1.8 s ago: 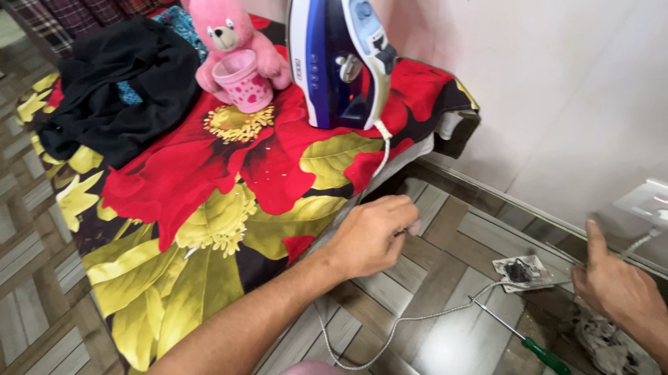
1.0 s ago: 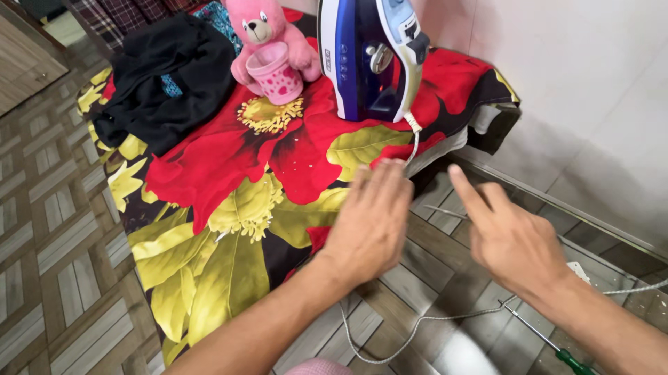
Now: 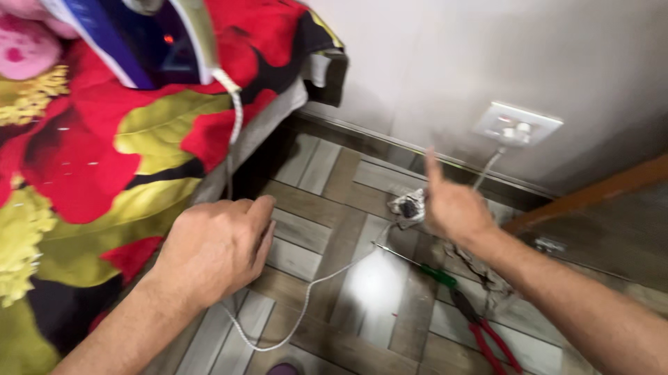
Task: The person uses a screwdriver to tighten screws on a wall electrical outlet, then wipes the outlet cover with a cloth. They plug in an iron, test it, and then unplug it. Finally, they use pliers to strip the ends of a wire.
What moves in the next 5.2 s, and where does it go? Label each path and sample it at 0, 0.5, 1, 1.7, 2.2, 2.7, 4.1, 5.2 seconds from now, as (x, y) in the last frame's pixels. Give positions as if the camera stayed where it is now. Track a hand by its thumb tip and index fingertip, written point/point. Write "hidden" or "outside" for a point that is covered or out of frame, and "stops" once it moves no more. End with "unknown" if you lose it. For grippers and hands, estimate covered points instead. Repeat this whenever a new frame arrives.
green-handled screwdriver: (420, 266) (420, 266) (420, 266) (420, 266) (418, 270) (396, 286) (381, 283) (362, 240)
green-handled screwdriver: hidden hidden hidden (450, 258) (453, 284) (441, 313) hidden (446, 220)
red-handled pliers: (480, 329) (480, 329) (480, 329) (480, 329) (480, 329) (480, 329) (376, 301) (362, 247)
left hand: (267, 228)/(258, 217) (312, 232)/(305, 222) (305, 232)/(293, 228) (353, 251)/(351, 248) (390, 274)/(391, 282) (404, 275)/(409, 289) (392, 296)/(385, 298) (379, 238)/(380, 228)
right hand: (437, 197)/(440, 143) (481, 179)/(498, 122) (480, 169)/(496, 121) (450, 267)/(452, 254) (449, 297)/(451, 292) (436, 317)/(443, 312) (412, 266)/(413, 267) (435, 208)/(427, 206)

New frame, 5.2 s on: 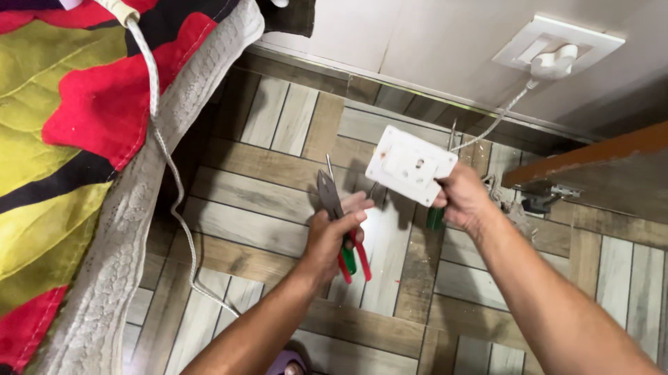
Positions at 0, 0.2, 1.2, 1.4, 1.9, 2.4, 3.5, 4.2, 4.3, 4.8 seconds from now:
green-handled screwdriver: (340, 219) (351, 216) (346, 227) (348, 230) (344, 222) (331, 229) (321, 224) (330, 229) (329, 228) (325, 226)
green-handled screwdriver: (443, 182) (433, 210) hidden hidden hidden hidden hidden hidden hidden hidden
red-handled pliers: (341, 224) (351, 222) (347, 227) (352, 230) (350, 234) (335, 231) (325, 228) (336, 235) stops
white socket plate: (411, 166) (410, 196) (387, 205) (378, 210) (383, 213) (365, 201) (360, 200) (370, 212) (369, 212) (363, 216)
crumpled grey-beige cloth: (507, 206) (507, 206) (449, 194) (409, 199) (399, 188) (415, 211) (416, 213) (431, 214) stops
left hand: (361, 216)/(362, 199) (369, 206)/(372, 198) (365, 215)/(361, 215) (373, 223)/(365, 223) (371, 228)/(365, 229) (352, 217)/(345, 216) (343, 218)/(336, 217) (355, 222)/(353, 221) (354, 223)/(351, 217) (349, 220)/(346, 214)
right hand: (429, 167)/(419, 166) (418, 192)/(407, 195) (466, 208)/(472, 191) (391, 219)/(391, 206) (397, 200)/(403, 198) (390, 218)/(395, 208) (415, 238)/(418, 229) (389, 223)/(392, 215) (387, 226)/(390, 218) (383, 226)/(385, 217)

